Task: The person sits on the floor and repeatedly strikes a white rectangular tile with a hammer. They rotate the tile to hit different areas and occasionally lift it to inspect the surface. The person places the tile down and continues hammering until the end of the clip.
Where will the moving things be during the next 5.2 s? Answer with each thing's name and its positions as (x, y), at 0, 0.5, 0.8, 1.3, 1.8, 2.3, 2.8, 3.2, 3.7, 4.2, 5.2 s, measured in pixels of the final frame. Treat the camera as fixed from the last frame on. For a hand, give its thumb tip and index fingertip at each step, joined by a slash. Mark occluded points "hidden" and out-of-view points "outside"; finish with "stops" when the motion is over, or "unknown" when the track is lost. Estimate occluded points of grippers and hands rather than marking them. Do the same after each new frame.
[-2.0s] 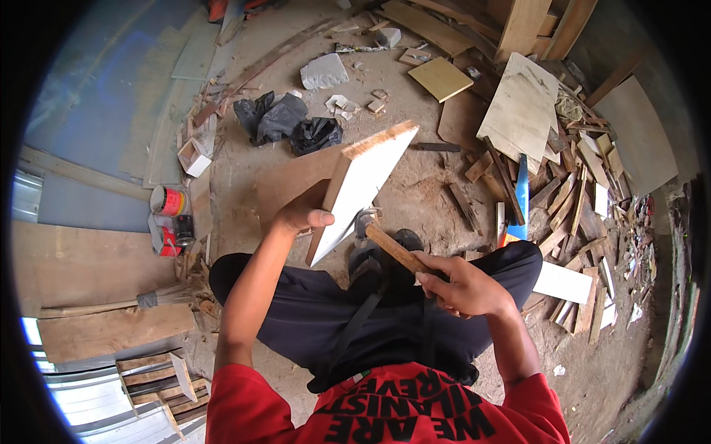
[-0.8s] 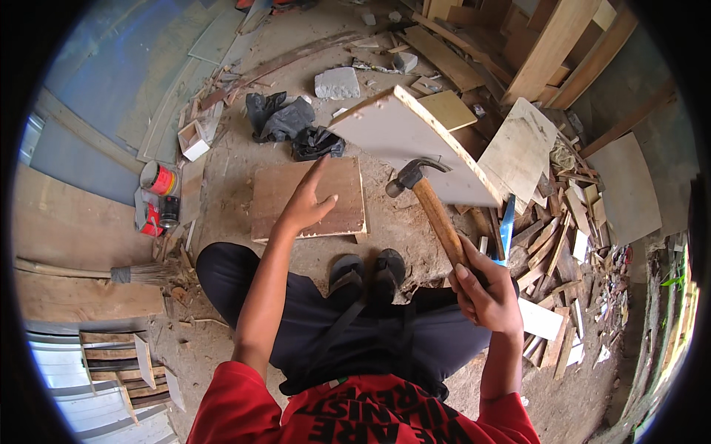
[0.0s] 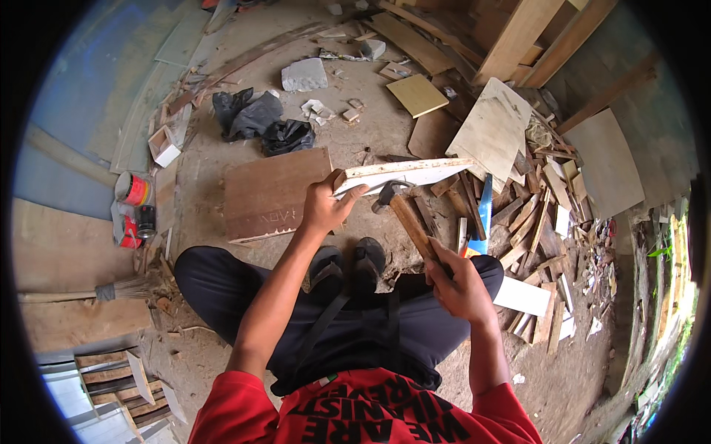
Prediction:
white rectangular board: (402, 173) (352, 149) (327, 140) (321, 176) stops
claw hammer with wooden handle: (413, 226) (387, 209) (408, 200) (400, 218) (376, 226) (378, 231) (377, 231) (374, 235) (366, 215) (295, 219) (283, 229)
left hand: (364, 186)/(357, 177) (314, 164)/(311, 165) (302, 173)/(299, 159) (294, 219)/(304, 202) (358, 202)/(354, 205) (361, 209)/(359, 205) (355, 206)/(352, 208) (362, 223)/(361, 220) (263, 221)/(260, 219) (270, 230)/(259, 215) (271, 230)/(263, 219)
right hand: (427, 268)/(426, 246) (390, 250)/(398, 224) (407, 239)/(417, 214) (400, 250)/(409, 232) (388, 262)/(390, 238) (386, 261)/(390, 240) (385, 258)/(391, 250) (379, 258)/(386, 256) (365, 247)/(371, 249) (304, 251)/(314, 251) (296, 252)/(304, 249)

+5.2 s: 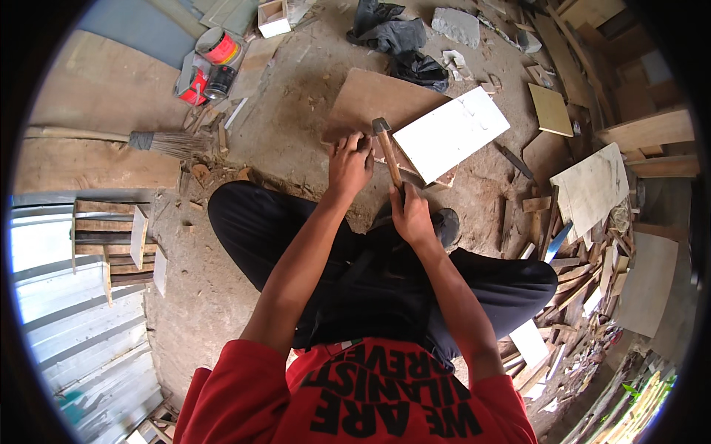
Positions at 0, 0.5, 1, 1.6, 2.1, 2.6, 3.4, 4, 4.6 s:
white rectangular board: (451, 134) (451, 134) (451, 134) (451, 134) (451, 134) (453, 130) (451, 146) stops
claw hammer with wooden handle: (391, 160) (390, 160) (392, 160) (429, 167) (471, 209) (476, 206) (479, 201) (513, 199) (521, 202)
left hand: (371, 152)/(368, 137) (372, 152)/(369, 138) (371, 152)/(370, 138) (367, 134)/(363, 132) (420, 52)/(409, 47) (451, 165)/(426, 106) (442, 134)/(431, 115) (446, 138)/(436, 117) (448, 138)/(440, 119)
right hand: (393, 189)/(401, 190) (393, 192)/(403, 189) (394, 191)/(404, 191) (425, 199)/(428, 204) (458, 237)/(449, 240) (463, 228)/(454, 240) (472, 227)/(460, 231) (498, 227)/(479, 228) (504, 226)/(490, 219)

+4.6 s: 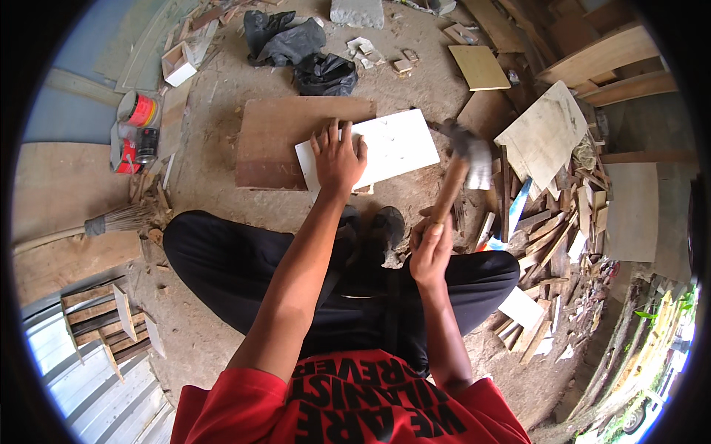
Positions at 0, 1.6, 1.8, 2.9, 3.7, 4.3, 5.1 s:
claw hammer with wooden handle: (450, 189) (440, 138) (416, 148) (422, 147) (429, 153) (434, 159) (430, 135)
right hand: (433, 223)/(420, 216) (440, 180)/(433, 190) (433, 183)/(436, 187) (443, 187)/(446, 182) (436, 201)/(442, 196) (440, 196)/(441, 207) (430, 172)/(437, 175)

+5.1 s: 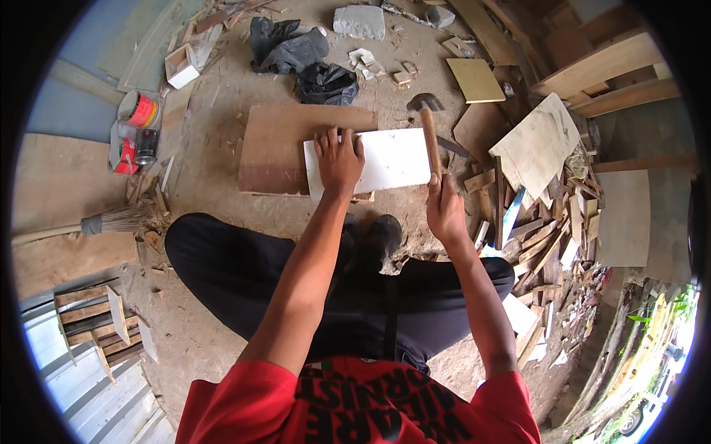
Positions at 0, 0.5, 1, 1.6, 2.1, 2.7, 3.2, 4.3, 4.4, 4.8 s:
white rectangular board: (369, 162) (370, 156) (371, 150) (362, 112) (343, 177) (349, 184) (370, 157) (342, 127) (347, 135) (341, 139)
claw hammer with wooden handle: (431, 142) (420, 151) (445, 187) (439, 267) (460, 306) (442, 287) (454, 266) (455, 195) (454, 194) (411, 212)
left hand: (359, 137)/(348, 130) (358, 135)/(347, 127) (363, 196)/(356, 128) (315, 155)/(338, 133) (273, 223)/(313, 181) (278, 227)/(325, 179) (326, 207)/(329, 177) (316, 156)/(312, 129) (327, 163)/(318, 132) (329, 151)/(317, 131)
right hand: (431, 178)/(437, 181) (422, 181)/(430, 182) (424, 207)/(417, 219) (427, 282)/(410, 279) (453, 298)/(443, 312) (443, 290)/(442, 305) (451, 285)/(447, 297) (447, 217)/(451, 215) (444, 212)/(448, 212) (414, 215)/(424, 213)

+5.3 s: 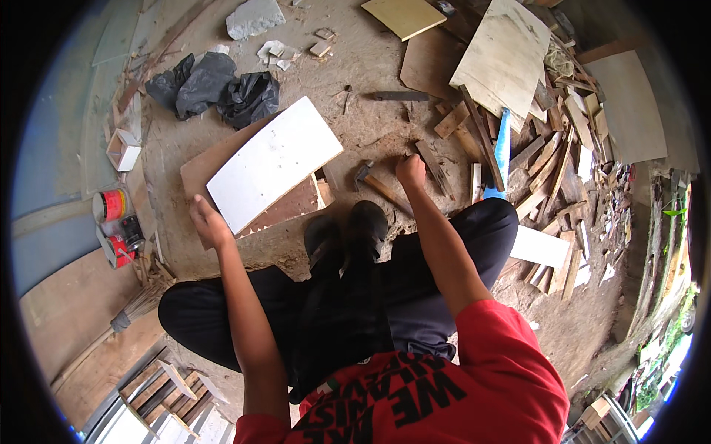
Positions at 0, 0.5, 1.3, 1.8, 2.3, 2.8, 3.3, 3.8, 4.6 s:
white rectangular board: (273, 163) (275, 164) (275, 160) (268, 155) (239, 130) (247, 163) (260, 182) (267, 195) (233, 163)
claw hammer with wooden handle: (384, 190) (384, 190) (384, 190) (376, 188) (358, 174) (303, 206) (302, 241) (323, 277) (403, 297)
left hand: (199, 196)/(200, 196) (212, 189)/(212, 186) (219, 178)/(212, 176) (291, 182)/(252, 141) (221, 137)/(218, 131) (236, 185)/(227, 184) (251, 191)/(232, 182) (263, 195)/(239, 182) (245, 177)/(233, 166)
right hand: (399, 156)/(409, 160) (391, 104)/(394, 104) (411, 178)/(425, 175) (387, 200)/(398, 186) (357, 194)/(363, 179) (311, 218)/(328, 175) (322, 237)/(327, 196) (356, 253)/(350, 221) (449, 254)/(423, 214)

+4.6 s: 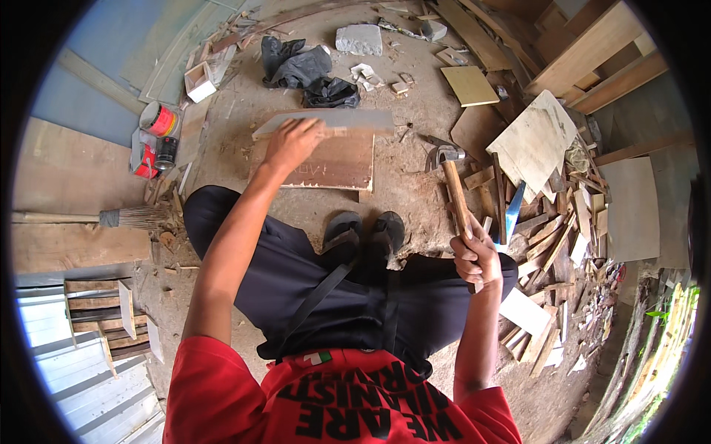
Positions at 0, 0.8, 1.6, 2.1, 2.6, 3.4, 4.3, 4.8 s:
white rectangular board: (324, 122) (327, 150) (327, 150) (330, 152) (332, 133) (335, 173) (371, 163) (360, 160)
claw hammer with wooden handle: (457, 198) (403, 209) (435, 193) (427, 195) (434, 190) (379, 192) (434, 199) (415, 208)
left hand: (324, 139)/(319, 126) (365, 181)/(366, 178) (339, 82)/(338, 83) (323, 185)/(325, 125) (320, 147)/(325, 129) (318, 169)/(331, 169) (307, 151)/(332, 154) (307, 137)/(304, 144)
right hand: (469, 231)/(453, 206) (410, 237)/(403, 219) (435, 217)/(430, 202) (425, 218)/(421, 204) (423, 217)/(425, 201) (376, 227)/(383, 196) (437, 206)/(437, 214) (417, 217)/(412, 214)

